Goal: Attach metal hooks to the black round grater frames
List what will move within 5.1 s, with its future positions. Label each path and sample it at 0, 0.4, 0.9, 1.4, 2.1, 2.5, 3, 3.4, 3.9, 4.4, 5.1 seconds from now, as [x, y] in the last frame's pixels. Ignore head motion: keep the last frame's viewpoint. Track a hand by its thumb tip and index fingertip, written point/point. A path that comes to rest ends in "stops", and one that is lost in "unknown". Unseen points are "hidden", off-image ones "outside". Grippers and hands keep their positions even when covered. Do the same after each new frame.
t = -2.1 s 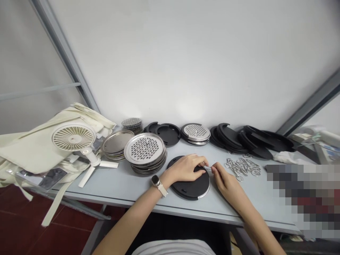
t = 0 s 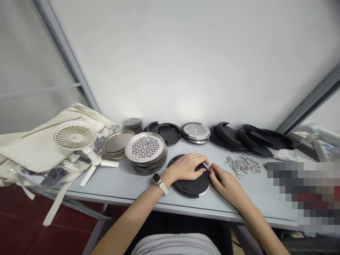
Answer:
left hand: [206, 170]/[210, 167] [205, 170]/[209, 167] [206, 170]/[209, 167] [205, 169]/[210, 167] [205, 169]/[211, 167] [206, 169]/[211, 167] [206, 169]/[209, 165] [206, 169]/[209, 167] [207, 169]/[211, 166] [207, 170]/[211, 167] [206, 170]/[211, 161]
right hand: [210, 172]/[212, 177] [210, 171]/[212, 176] [210, 171]/[212, 176] [208, 170]/[213, 177] [210, 171]/[212, 176] [212, 169]/[215, 175] [210, 167]/[207, 171] stops

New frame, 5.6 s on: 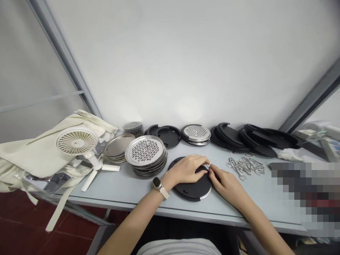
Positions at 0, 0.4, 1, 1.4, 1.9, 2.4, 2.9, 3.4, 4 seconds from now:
left hand: [206, 171]/[211, 167] [207, 171]/[210, 167] [207, 171]/[209, 167] [207, 171]/[210, 170] [207, 171]/[209, 168] [202, 164]/[206, 167] [209, 172]/[209, 167] [208, 172]/[211, 165] [207, 172]/[210, 166]
right hand: [209, 171]/[207, 174] [210, 171]/[208, 175] [210, 170]/[207, 171] [209, 172]/[211, 177] [210, 171]/[210, 176] [209, 172]/[211, 176] [209, 172]/[212, 178] [209, 172]/[214, 179] [210, 172]/[210, 179]

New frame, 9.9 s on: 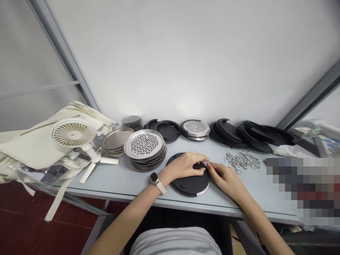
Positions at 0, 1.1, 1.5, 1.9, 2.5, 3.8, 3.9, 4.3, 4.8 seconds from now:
left hand: [205, 169]/[211, 165] [205, 169]/[211, 166] [205, 171]/[205, 162] [205, 171]/[205, 163] [205, 169]/[208, 163] stops

